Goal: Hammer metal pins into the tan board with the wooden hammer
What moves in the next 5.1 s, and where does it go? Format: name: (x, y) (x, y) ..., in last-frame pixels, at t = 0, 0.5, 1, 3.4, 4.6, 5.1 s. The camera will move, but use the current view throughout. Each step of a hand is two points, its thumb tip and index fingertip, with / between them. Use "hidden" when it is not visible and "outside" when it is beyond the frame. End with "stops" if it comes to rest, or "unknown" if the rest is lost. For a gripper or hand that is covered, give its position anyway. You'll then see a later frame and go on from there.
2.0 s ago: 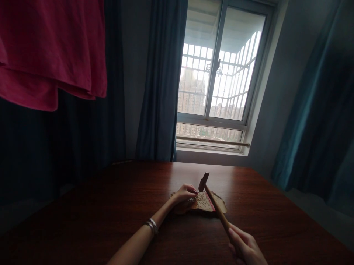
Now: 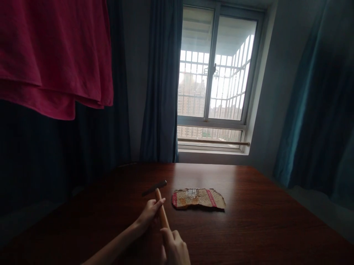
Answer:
wooden-handled hammer: (162, 211) (136, 216) (112, 221) (119, 213) stops
tan board with red stripes: (198, 199) (198, 199) (198, 199) (195, 195) (194, 203) (192, 204)

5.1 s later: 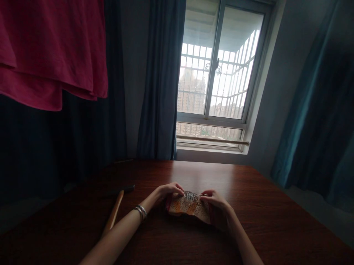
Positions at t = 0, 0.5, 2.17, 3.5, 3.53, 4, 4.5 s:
tan board with red stripes: (191, 206) (197, 206) (267, 209) (264, 203) (264, 203) (236, 192) (189, 183)
left hand: (183, 195)/(184, 196) (182, 182)/(184, 191) unknown
right hand: (202, 199)/(200, 198) (204, 199)/(203, 194) (259, 199)/(261, 198) (259, 204)/(279, 201) (258, 204)/(277, 200) (235, 197)/(245, 188) (191, 192)/(198, 179)

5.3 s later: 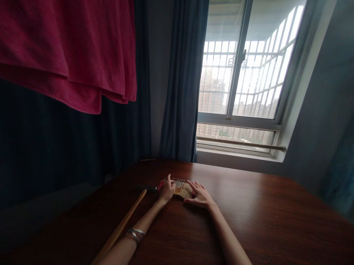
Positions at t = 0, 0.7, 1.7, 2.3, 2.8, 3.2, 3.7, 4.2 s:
left hand: (173, 184)/(172, 175) (173, 185)/(174, 185) (173, 182)/(174, 181) (173, 181)/(174, 182) (172, 206)/(171, 205) (173, 207)/(171, 206) (174, 186)/(174, 185) (175, 185)/(175, 185)
right hand: (187, 202)/(189, 181) (186, 189)/(183, 186) (186, 185)/(184, 189) (185, 185)/(183, 186) unknown

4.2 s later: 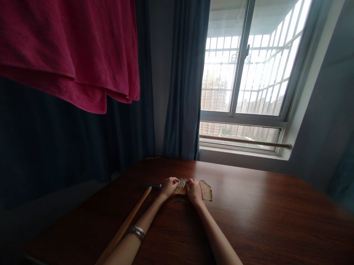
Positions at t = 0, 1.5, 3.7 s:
left hand: (179, 182)/(179, 183) (179, 193)/(177, 194) (178, 199)/(178, 197)
right hand: (189, 184)/(186, 184) (186, 191)/(189, 193) (183, 198)/(186, 196)

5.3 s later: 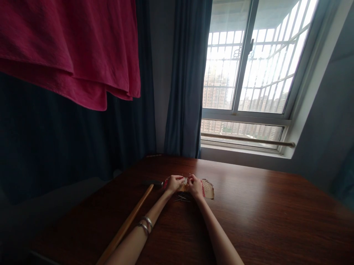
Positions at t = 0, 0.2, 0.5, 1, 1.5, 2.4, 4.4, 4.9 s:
tan board with red stripes: (186, 186) (186, 186) (186, 186) (186, 186) (186, 186) (188, 185) (194, 184) (196, 189)
left hand: (184, 179)/(184, 178) (183, 182)/(182, 182) (178, 197)/(177, 197) (172, 203)/(171, 201) (178, 187)/(175, 189) (181, 177)/(184, 174) (196, 173)/(193, 174) (201, 180)/(197, 181)
right hand: (190, 179)/(188, 179) (191, 179)/(189, 181) (193, 199)/(194, 199) (180, 206)/(177, 203) (188, 186)/(187, 184) (188, 191)/(189, 185) (200, 172)/(198, 167) (203, 179)/(202, 181)

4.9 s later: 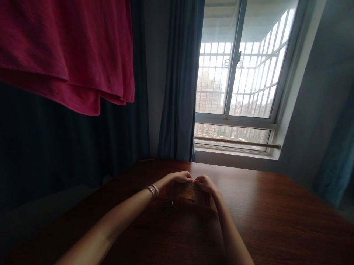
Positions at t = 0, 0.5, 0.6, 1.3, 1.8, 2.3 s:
tan board with red stripes: (189, 192) (190, 192) (191, 192) (222, 207) (219, 204) (217, 203)
left hand: (193, 183)/(190, 184) (194, 182)/(188, 187) (195, 182)/(189, 187) (219, 191)/(213, 197) (214, 189)/(210, 193) (208, 187)/(208, 187)
right hand: (195, 181)/(195, 184) (197, 183)/(197, 186) (199, 183)/(198, 187) (229, 196)/(228, 198) (225, 194)/(222, 194) (224, 194)/(223, 195)

